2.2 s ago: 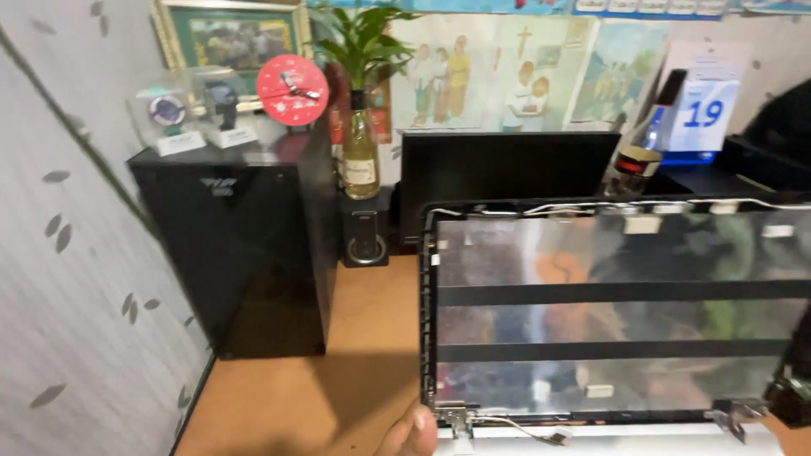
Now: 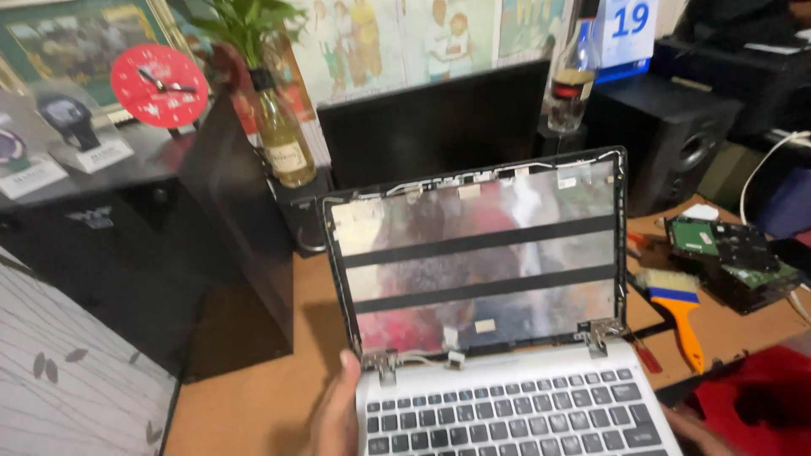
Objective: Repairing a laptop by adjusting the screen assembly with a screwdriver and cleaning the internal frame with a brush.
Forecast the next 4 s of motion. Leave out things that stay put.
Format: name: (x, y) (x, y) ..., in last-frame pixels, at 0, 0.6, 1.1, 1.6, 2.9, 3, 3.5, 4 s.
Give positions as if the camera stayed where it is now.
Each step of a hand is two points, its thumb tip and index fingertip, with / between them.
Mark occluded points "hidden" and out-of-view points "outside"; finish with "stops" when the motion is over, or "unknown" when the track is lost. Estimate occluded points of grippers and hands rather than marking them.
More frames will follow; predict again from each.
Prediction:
silver laptop with screen removed: (492, 355) (492, 356) (478, 372) (477, 378) (487, 367) stops
thin antenna wire: (367, 195) (380, 206) (384, 207) (366, 204) stops
left hand: (352, 350)/(382, 357) (357, 350)/(387, 346) (353, 360)/(364, 340) (373, 365)/(368, 345) (373, 368)/(345, 311) (370, 369)/(340, 309) (371, 360)/(332, 306) (330, 353)/(319, 299)

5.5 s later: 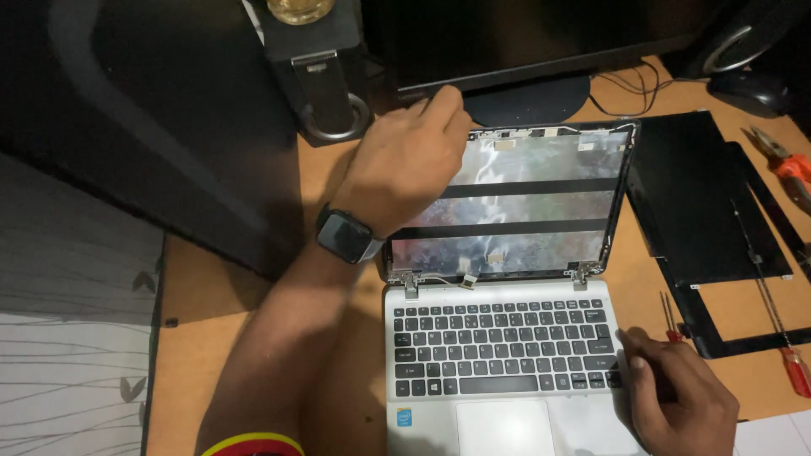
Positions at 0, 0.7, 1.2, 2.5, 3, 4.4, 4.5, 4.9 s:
silver laptop with screen removed: (499, 286) (501, 284) (499, 292) (485, 286) stops
thin antenna wire: hidden hidden hidden (429, 139) (432, 141) (431, 142) (431, 142) (414, 165)
left hand: (444, 131)/(446, 145) (441, 128)/(447, 146) (423, 146)/(431, 137) (396, 141)/(401, 128) (401, 141)/(409, 130) (399, 132)/(405, 123) (396, 129)/(401, 127) (371, 139)/(389, 125)
right hand: (640, 358)/(626, 338) (643, 357)/(625, 337) (636, 353)/(627, 332) (460, 137)/(464, 144) (468, 138)/(470, 139) (457, 151)/(460, 145) (460, 142)/(462, 142) (429, 183)/(442, 185)

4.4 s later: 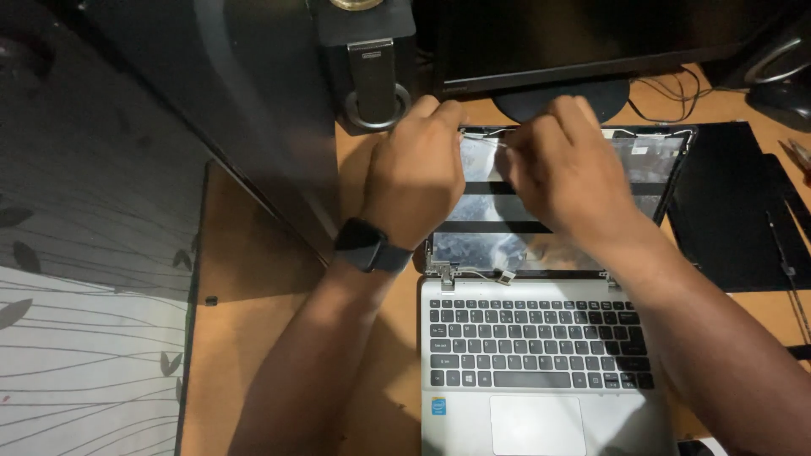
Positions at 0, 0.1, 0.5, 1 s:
thin antenna wire: (484, 136) (485, 136) (469, 158) (455, 170)
left hand: (459, 124)/(465, 115) (457, 121)/(461, 119) (434, 130)/(451, 117) (424, 156)/(444, 132)
right hand: (511, 147)/(517, 141) (516, 138)/(520, 137) (486, 177)/(498, 180) (470, 202)/(484, 195)

